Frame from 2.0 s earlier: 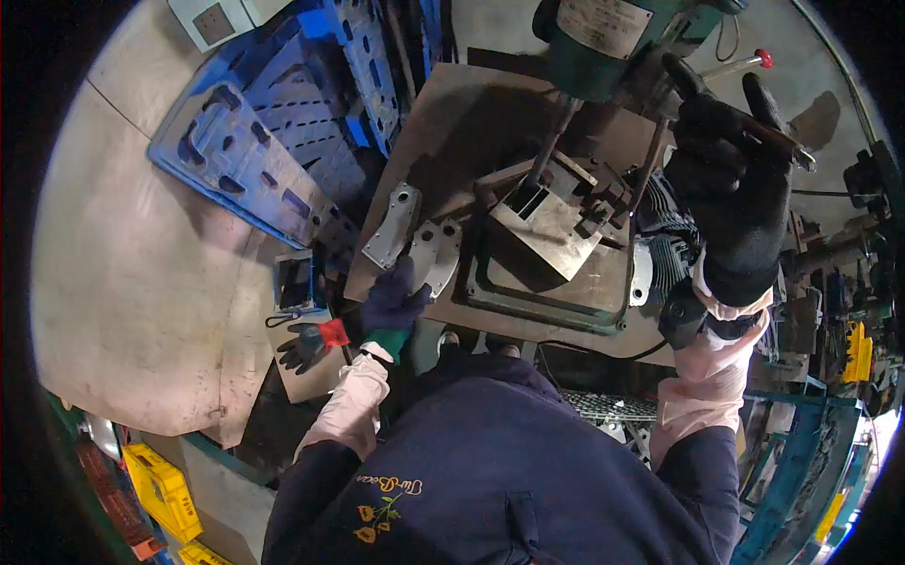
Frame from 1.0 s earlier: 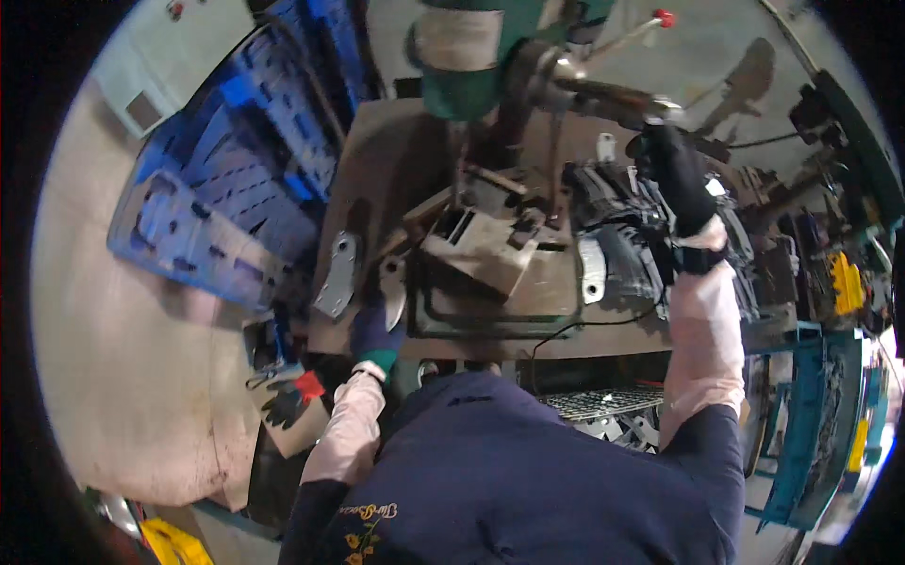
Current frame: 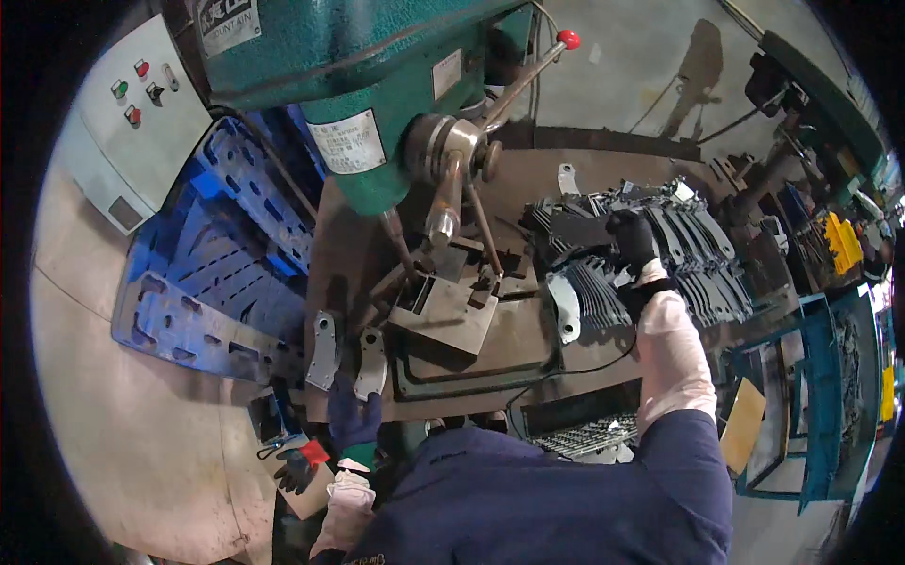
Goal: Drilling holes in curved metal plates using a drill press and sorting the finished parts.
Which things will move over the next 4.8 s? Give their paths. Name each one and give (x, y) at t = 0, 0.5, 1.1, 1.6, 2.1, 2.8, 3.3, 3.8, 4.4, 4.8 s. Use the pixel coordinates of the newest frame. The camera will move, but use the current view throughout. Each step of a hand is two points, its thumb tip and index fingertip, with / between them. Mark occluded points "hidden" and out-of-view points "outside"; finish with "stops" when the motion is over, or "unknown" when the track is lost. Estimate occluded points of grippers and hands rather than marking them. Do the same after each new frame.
three-spoke drill press feed handle: (457, 147) (457, 147) (457, 147) (437, 156) (445, 155) (494, 146) (501, 144) (505, 142) (515, 135) (511, 131)
curved metal plate: (580, 230) (505, 352) (409, 326) (413, 307) stops
left hand: (374, 399)/(342, 375) (487, 405)/(473, 348) (419, 366)/(396, 329) (417, 334)/(400, 302) stops
right hand: (611, 220)/(608, 222) (538, 326)/(534, 331) (526, 173)/(457, 201) (476, 151)/(425, 164) (459, 264)/(423, 253) (461, 261)/(457, 272) (473, 249)/(465, 257) (482, 242)/(471, 246) (493, 225)/(486, 221) (497, 212)/(489, 211)

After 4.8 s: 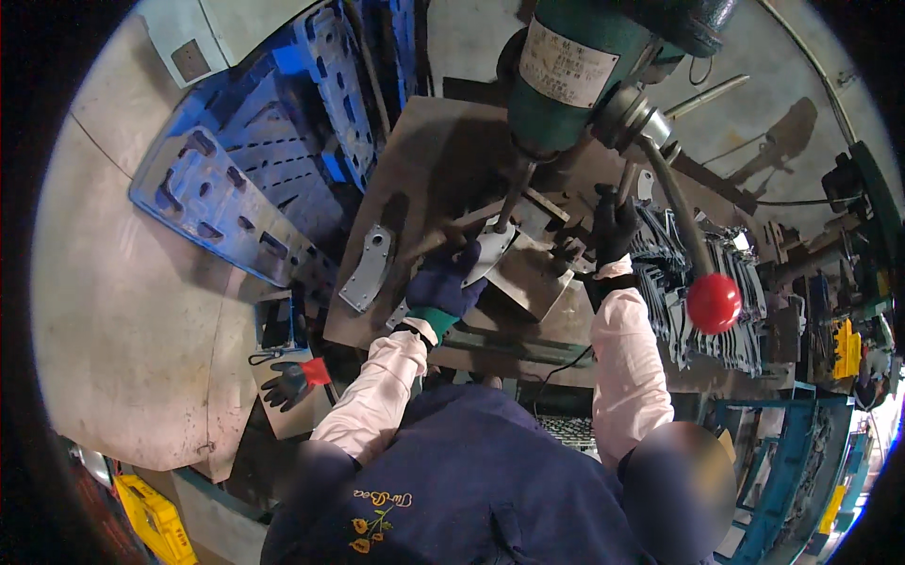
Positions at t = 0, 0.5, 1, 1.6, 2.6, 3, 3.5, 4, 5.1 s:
curved metal plate: (489, 251) (487, 253) (491, 251) (475, 265) (422, 293) (420, 293) (404, 309) stops
curved metal plate: hidden hidden hidden hidden hidden hidden hidden (659, 284) (486, 269)
left hand: (480, 285)/(480, 247) (480, 284)/(474, 248) (484, 281)/(481, 243) (463, 301)/(460, 264) (424, 326)/(406, 295) (423, 328)/(405, 292) (402, 342)/(381, 308) (505, 348)/(492, 300) (482, 307)/(471, 272)
right hand: (607, 194)/(598, 190) (638, 146)/(645, 143) (581, 217)/(567, 225) (713, 134)/(671, 123) (700, 205)/(665, 184) (678, 254)/(688, 246) (667, 246)/(670, 242) (699, 273)/(693, 269) (719, 166)/(675, 142)

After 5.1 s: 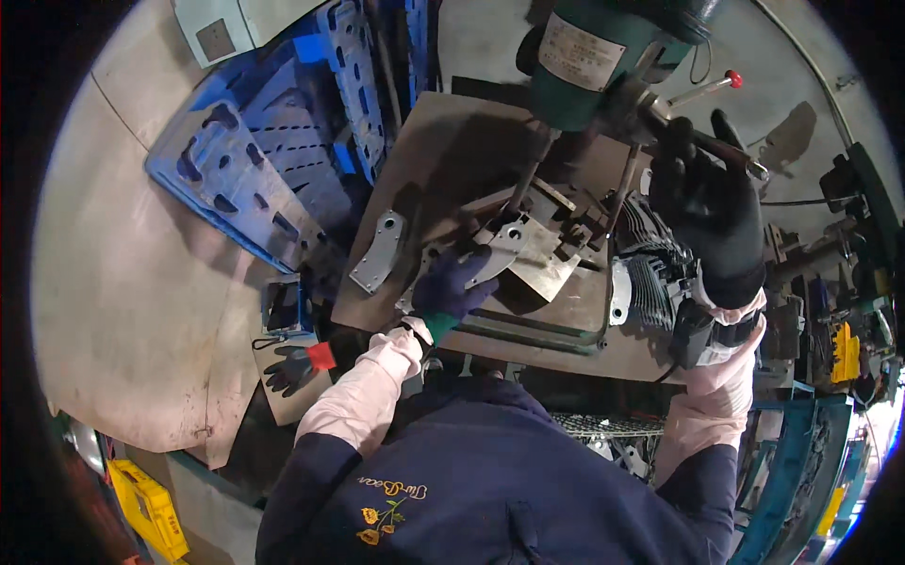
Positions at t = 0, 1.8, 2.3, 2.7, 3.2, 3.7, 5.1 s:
left hand: (493, 288)/(483, 254) (492, 268)/(488, 231) (494, 267)/(487, 226) (492, 268)/(486, 230) (491, 268)/(489, 230) (493, 267)/(489, 227) (486, 271)/(482, 236)
right hand: (715, 143)/(676, 123) (600, 202)/(586, 207) (604, 197)/(593, 196) (606, 197)/(598, 192) (608, 195)/(603, 186) (611, 183)/(606, 179) (684, 149)/(643, 128)

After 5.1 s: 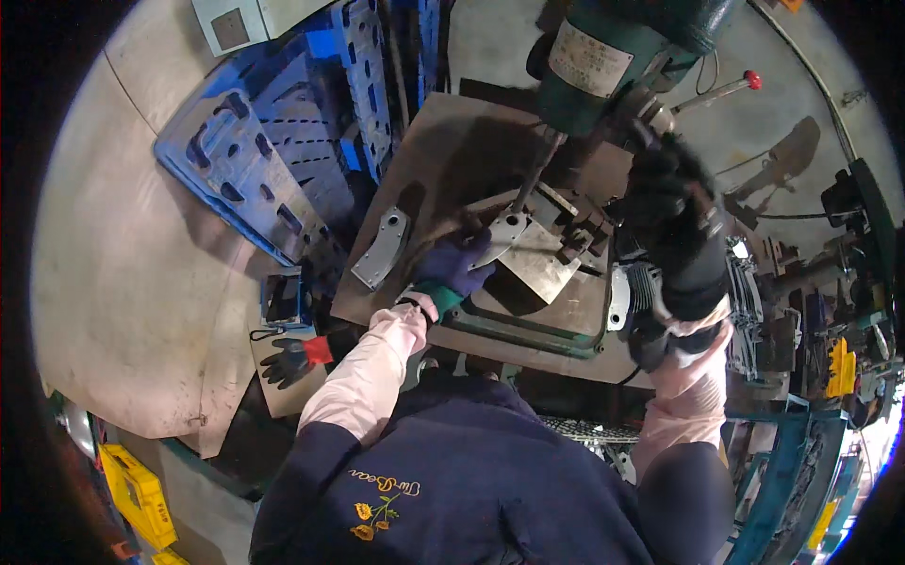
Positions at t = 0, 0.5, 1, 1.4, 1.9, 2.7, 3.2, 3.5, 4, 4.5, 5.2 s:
curved metal plate: (501, 239) (420, 268) (435, 274) (424, 276) (416, 286) stops
curved metal plate: hidden hidden hidden hidden hidden (715, 347) (632, 310) (558, 299) (500, 247) (503, 235) (504, 237)
left hand: (489, 271)/(487, 237) (420, 304)/(407, 271) (434, 311)/(419, 277) (421, 313)/(410, 277) (421, 307)/(397, 275) (415, 305)/(391, 270) (551, 343)/(552, 282) (537, 347)/(547, 288) (492, 282)/(487, 245) (495, 268)/(490, 230) (494, 268)/(491, 231)
right hand: (688, 157)/(650, 136) (704, 120)/(663, 108) (724, 181)/(689, 173) (673, 321)/(694, 303) (690, 354)/(705, 346) (716, 350)/(717, 349) (679, 307)/(665, 306) (590, 295)/(583, 283) (733, 154)/(682, 137) (716, 156)/(681, 133) (612, 205)/(599, 213)

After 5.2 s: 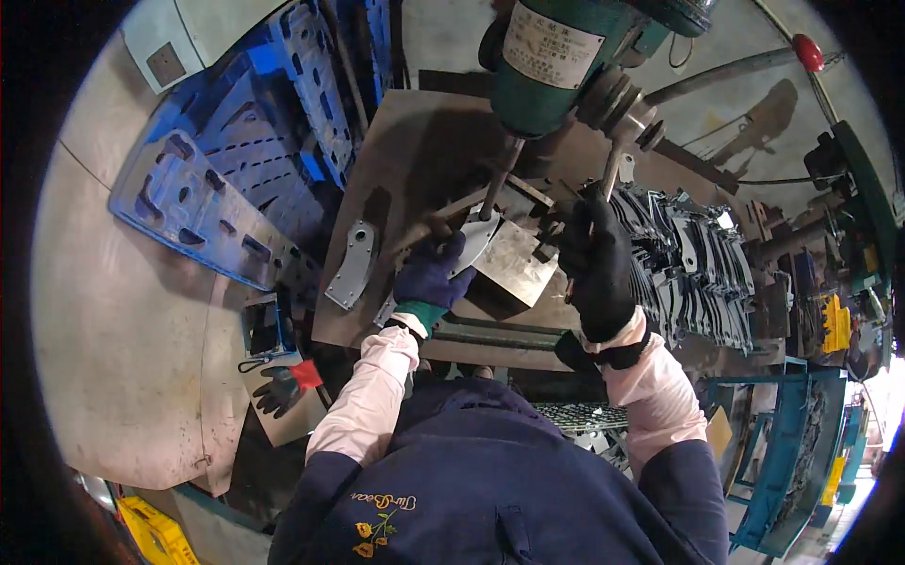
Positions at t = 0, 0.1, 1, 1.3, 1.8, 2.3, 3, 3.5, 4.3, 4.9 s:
three-spoke drill press feed handle: (631, 119) (629, 118) (623, 116) (621, 115) (611, 111) (612, 113) (625, 114) (625, 106) (617, 108) (617, 108)
curved metal plate: (474, 239) (472, 239) (473, 239) (473, 240) (470, 241) (469, 242) (473, 241) (394, 291) (406, 282) (395, 296)
left hand: (468, 273)/(460, 235) (468, 274)/(459, 235) (468, 274)/(460, 235) (464, 277)/(458, 239) (463, 276)/(456, 238) (464, 276)/(454, 238) (467, 272)/(458, 235) (403, 327)/(386, 296) (408, 322)/(385, 288) (405, 324)/(383, 288)
right hand: (586, 204)/(572, 214) (565, 214)/(566, 215) (578, 194)/(568, 192) (579, 189)/(573, 183) (585, 175)/(578, 170) (620, 119)/(624, 106) (567, 207)/(545, 204) (683, 109)/(635, 102) (659, 186)/(622, 179) (705, 331)/(717, 333)

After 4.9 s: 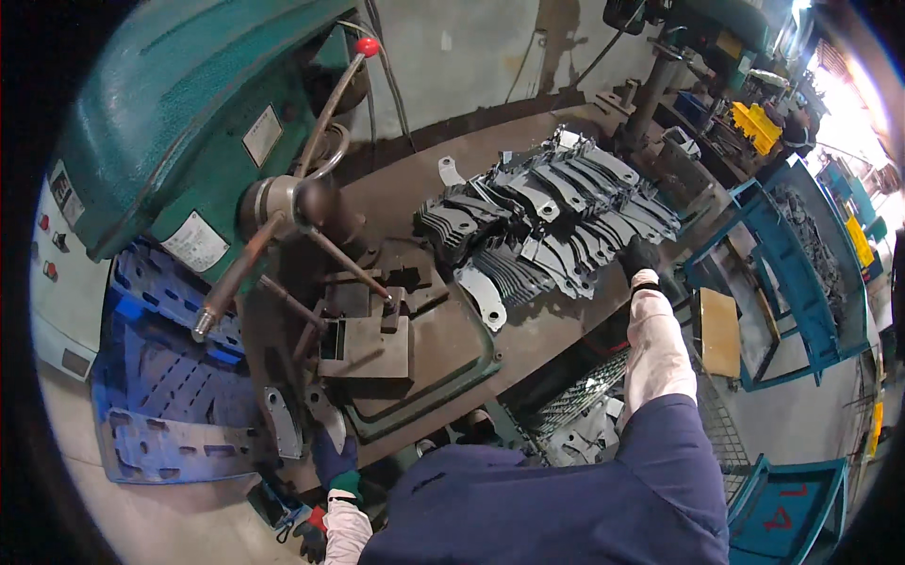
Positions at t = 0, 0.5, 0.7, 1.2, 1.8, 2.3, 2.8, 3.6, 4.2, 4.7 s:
three-spoke drill press feed handle: (287, 206) (287, 206) (287, 206) (287, 206) (268, 216) (266, 216) (266, 222) (306, 196) (333, 178) (341, 170)
curved metal plate: hidden (620, 227) (582, 239) (415, 388) (345, 356) (332, 353) (337, 348) stops
left hand: (353, 439)/(319, 423) (351, 435)/(317, 420) (348, 427)/(312, 414) (425, 433)/(392, 381) (360, 386)/(332, 361) (354, 380)/(323, 361) (355, 377)/(324, 353) stops
right hand: (619, 251)/(633, 241) (620, 226)/(625, 229) (594, 226)/(602, 231) (421, 338)/(419, 345) (295, 234)/(273, 223) (282, 270)/(254, 237) (295, 249)/(276, 246) (328, 295)/(313, 301) (350, 284)/(343, 291) (355, 272)/(349, 271)

